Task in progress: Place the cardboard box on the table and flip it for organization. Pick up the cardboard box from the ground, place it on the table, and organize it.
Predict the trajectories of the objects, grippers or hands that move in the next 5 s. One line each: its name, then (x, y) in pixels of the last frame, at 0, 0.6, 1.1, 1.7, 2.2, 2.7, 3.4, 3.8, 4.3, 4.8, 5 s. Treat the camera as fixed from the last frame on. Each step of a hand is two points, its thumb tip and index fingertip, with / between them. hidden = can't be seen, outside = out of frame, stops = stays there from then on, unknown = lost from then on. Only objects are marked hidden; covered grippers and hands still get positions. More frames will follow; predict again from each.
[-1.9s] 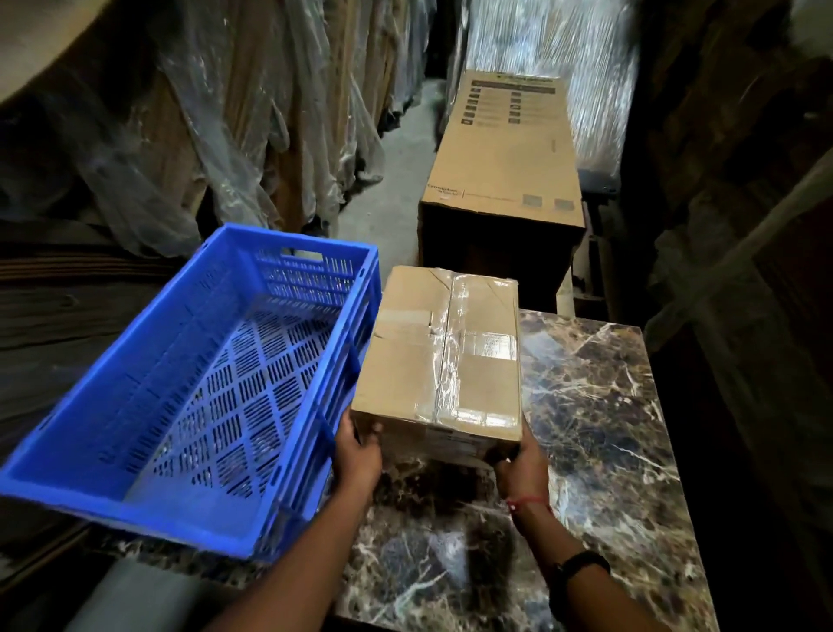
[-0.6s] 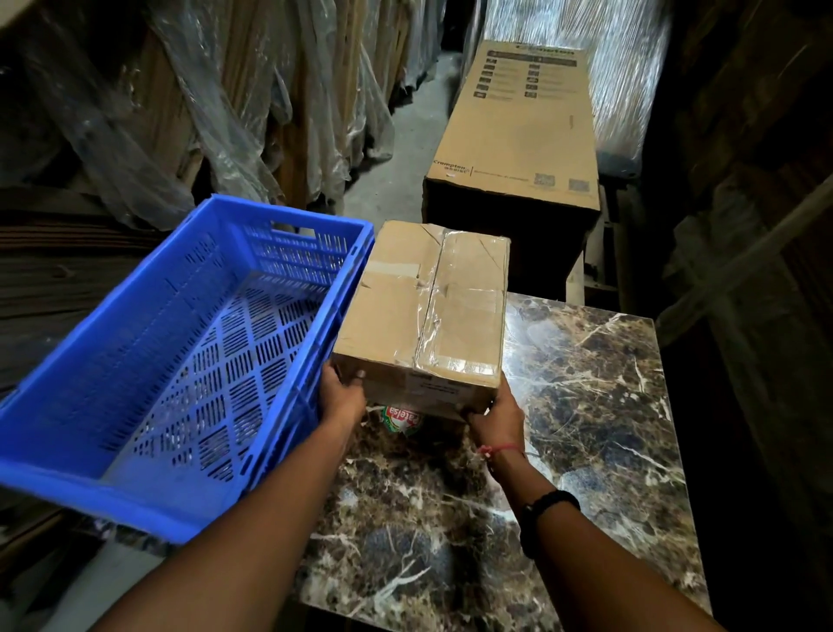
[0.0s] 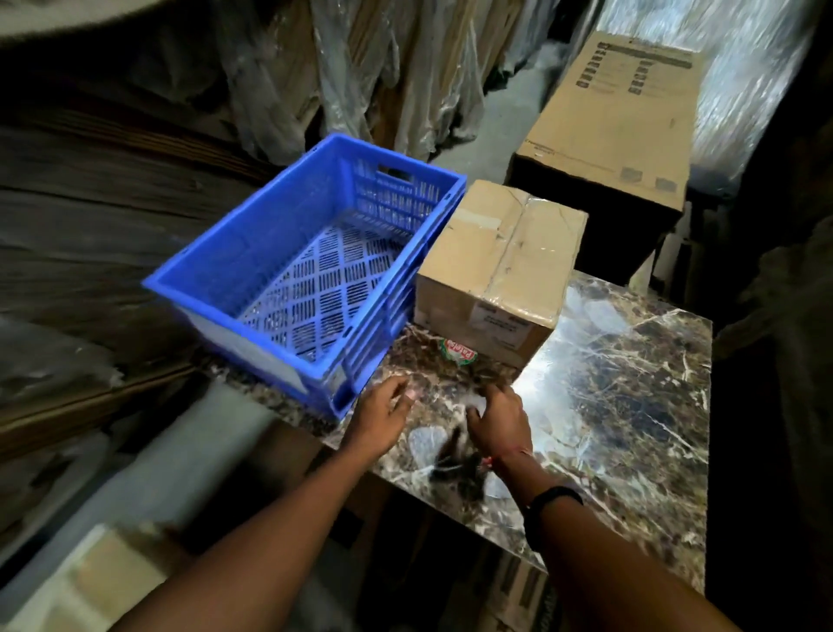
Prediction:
punctured PICO cardboard box: (85, 589) (85, 589) (85, 589) (85, 589) (85, 589) outside outside outside (20, 534) (266, 464) (352, 460)
left hand: (412, 392)/(411, 383) outside outside outside outside outside outside outside outside (81, 511)/(50, 521) (229, 487)/(200, 481)
right hand: (469, 408)/(481, 399) (241, 570)/(247, 565) outside outside outside outside outside outside outside/(21, 512) (246, 489)/(314, 504) (378, 503)/(436, 536)

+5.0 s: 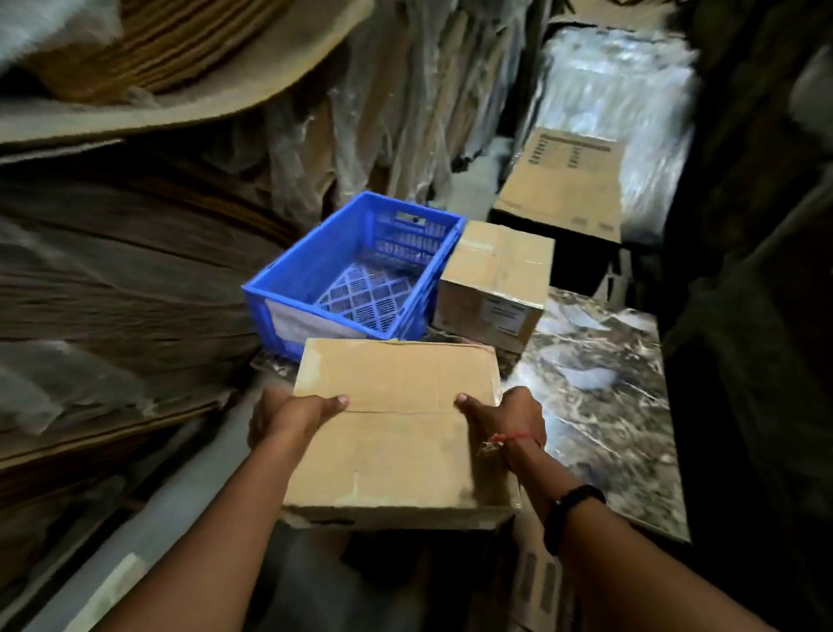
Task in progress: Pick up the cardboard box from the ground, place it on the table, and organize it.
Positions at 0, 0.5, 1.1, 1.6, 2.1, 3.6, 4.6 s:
punctured PICO cardboard box: (400, 429) (534, 422) (549, 387) (547, 385) (546, 384) (547, 379) (549, 388)
left hand: (350, 394)/(314, 410) (490, 373)/(452, 370) (514, 345)/(474, 342) (520, 346)/(483, 351) (537, 348)/(524, 315) (496, 369)/(487, 335) (478, 423)/(476, 396)
right hand: (456, 393)/(496, 413) (593, 401)/(625, 434) (605, 367)/(626, 404) (603, 373)/(626, 398) (565, 352)/(587, 331) (598, 399)/(611, 377) (610, 465)/(616, 462)

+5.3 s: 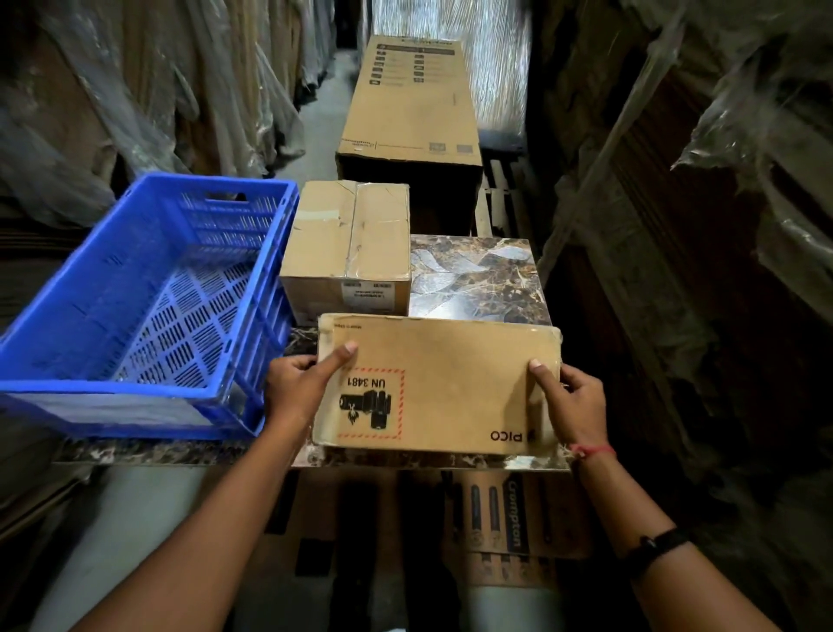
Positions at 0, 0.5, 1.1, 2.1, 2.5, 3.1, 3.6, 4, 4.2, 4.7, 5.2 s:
punctured PICO cardboard box: (437, 387) (437, 351) (434, 350) (438, 355) (434, 355) (437, 355) (440, 359) (437, 375) stops
left hand: (352, 342)/(335, 378) (365, 292)/(329, 326) (402, 314)/(379, 277) (388, 339)/(364, 302) (368, 318)/(352, 283) (309, 354)/(321, 340) (355, 395)/(350, 392) (346, 366)/(330, 401) (351, 348)/(338, 387) (375, 360)/(368, 364) (389, 365)/(356, 315)
right hand: (531, 362)/(528, 374) (519, 307)/(520, 337) (467, 317)/(488, 286) (483, 353)/(499, 317) (503, 331)/(511, 298) (550, 411)/(555, 365) (510, 415)/(522, 391) (521, 392)/(525, 375) (525, 375)/(527, 367) (523, 354)/(527, 382) (493, 353)/(519, 329)

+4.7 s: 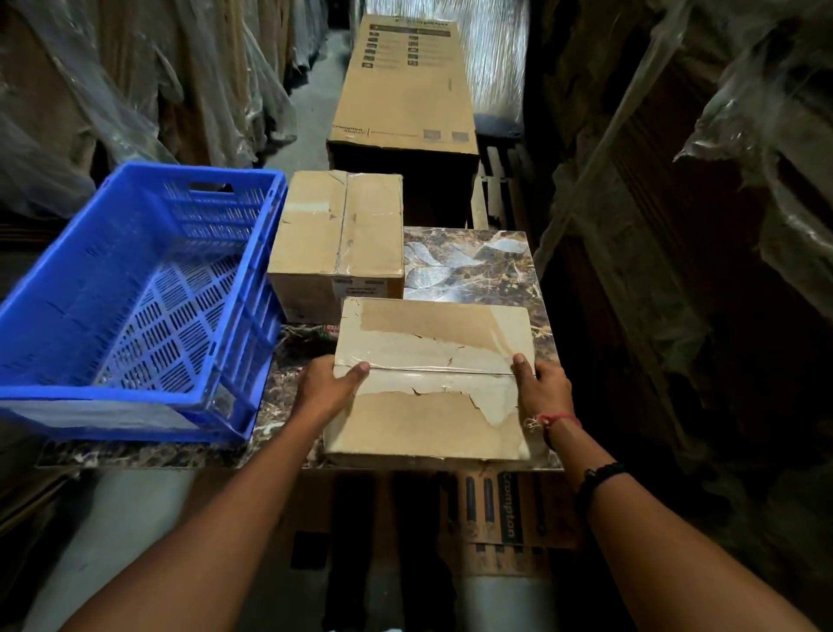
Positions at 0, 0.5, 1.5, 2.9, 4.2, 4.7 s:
punctured PICO cardboard box: (433, 381) (433, 381) (429, 382) (434, 380) (435, 366) (440, 361)
left hand: (366, 361)/(359, 365) (381, 366)/(346, 314) (413, 431)/(423, 326) (363, 449)/(331, 389) (370, 304)/(338, 332) (404, 326)/(402, 302)
right hand: (519, 355)/(522, 383) (488, 354)/(515, 328) (433, 425)/(428, 330) (508, 446)/(514, 429) (521, 316)/(528, 347) (466, 342)/(476, 327)

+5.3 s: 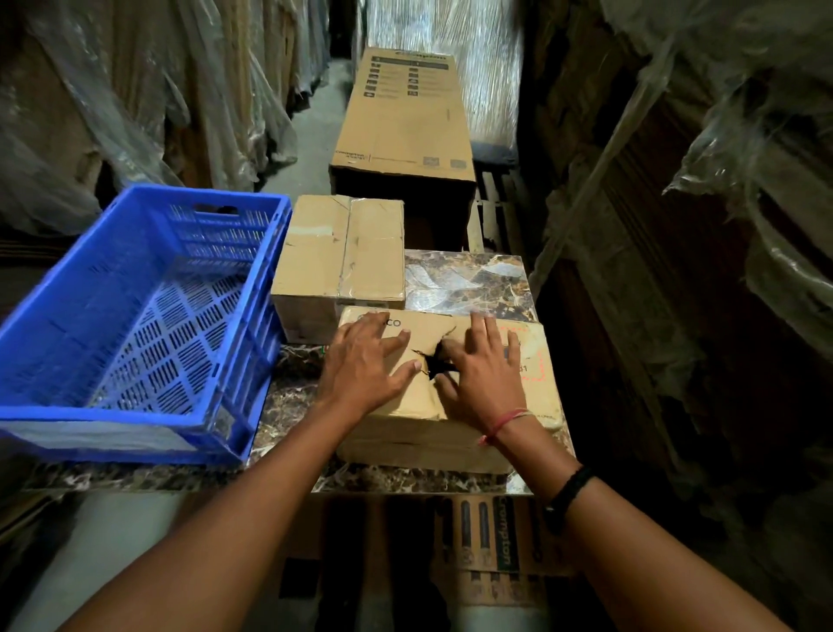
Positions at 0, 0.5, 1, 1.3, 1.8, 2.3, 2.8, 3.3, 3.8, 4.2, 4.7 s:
punctured PICO cardboard box: (441, 384) (441, 386) (444, 390) (442, 392) (444, 394) (440, 392) (441, 393) (444, 394) (456, 372) (467, 359) (434, 368)
left hand: (416, 359)/(404, 327) (421, 366)/(428, 334) (435, 380)/(429, 372) (434, 377)/(432, 370) (431, 372)/(438, 339) (415, 355)/(404, 314) (403, 358)/(384, 315) (345, 363)/(328, 360) (343, 376)/(359, 380) (354, 401)/(362, 394) (335, 370)/(377, 383)
right hand: (439, 373)/(445, 346) (440, 376)/(443, 373) (437, 400)/(448, 409) (437, 401)/(448, 412) (437, 397)/(444, 373) (482, 379)/(512, 342) (499, 381)/(514, 343) (570, 382)/(533, 389) (581, 368)/(546, 392) (508, 351)/(532, 321) (420, 359)/(448, 326)

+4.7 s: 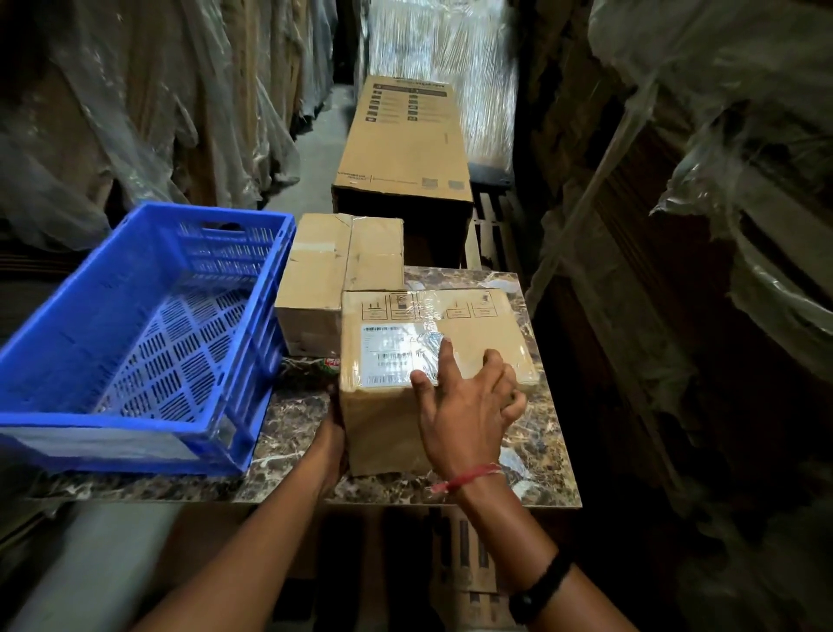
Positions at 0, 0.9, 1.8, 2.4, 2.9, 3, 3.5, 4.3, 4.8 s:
punctured PICO cardboard box: (432, 378) (430, 339) (231, 150) (34, 84) (119, 170) (131, 184) (163, 205) (168, 210) (156, 206)
left hand: (337, 379)/(377, 394) (350, 267)/(369, 273) (65, 24)/(135, 36) outside (71, 147)/(94, 144) (85, 162)/(109, 162) (123, 192)/(131, 181) (130, 192)/(138, 186) (96, 176)/(91, 174)
right hand: (419, 368)/(446, 336) (518, 286)/(513, 316) (337, 55)/(355, 102) (144, 49)/(153, 83) (186, 148)/(198, 171) (189, 158)/(208, 186) (225, 196)/(225, 211) (223, 187)/(224, 203) (196, 185)/(237, 177)

